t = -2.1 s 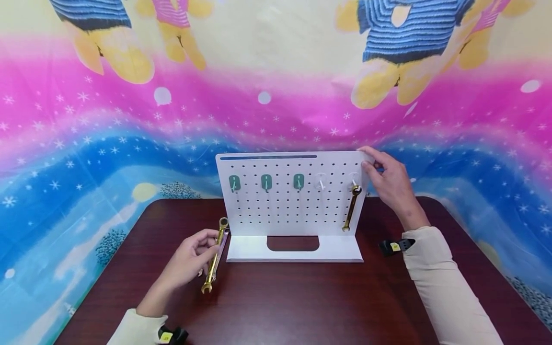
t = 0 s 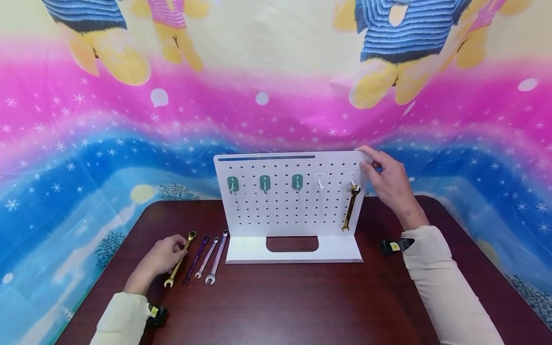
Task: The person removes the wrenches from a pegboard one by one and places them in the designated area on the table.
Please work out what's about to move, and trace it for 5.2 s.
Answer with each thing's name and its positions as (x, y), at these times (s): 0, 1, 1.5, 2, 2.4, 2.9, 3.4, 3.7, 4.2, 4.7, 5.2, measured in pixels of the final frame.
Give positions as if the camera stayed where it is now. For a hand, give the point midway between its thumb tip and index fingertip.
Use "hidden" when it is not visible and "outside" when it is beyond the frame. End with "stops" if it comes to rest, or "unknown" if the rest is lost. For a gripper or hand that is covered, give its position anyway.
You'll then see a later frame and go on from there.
large gold ratchet wrench: (351, 208) (351, 208) (351, 208) (351, 208) (351, 208) (351, 209) (352, 212) (353, 215) (355, 219) (358, 221) (361, 224)
left hand: (188, 250) (196, 245) (264, 246) (324, 233) (347, 218) (358, 211) (358, 211) (358, 213) (360, 212) (363, 213) (367, 213)

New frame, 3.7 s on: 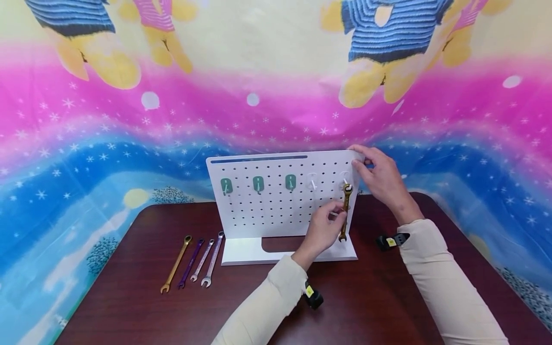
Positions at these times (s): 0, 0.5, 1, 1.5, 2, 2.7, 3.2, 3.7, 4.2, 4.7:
large gold ratchet wrench: (345, 213) (348, 217) (350, 219) (353, 222) (328, 233) (276, 242) (237, 239) (205, 245) (185, 244) (170, 251)
left hand: (351, 211) (352, 210) (356, 210) (359, 211) (335, 223) (283, 231) (243, 227) (211, 230) (190, 232) (175, 240)

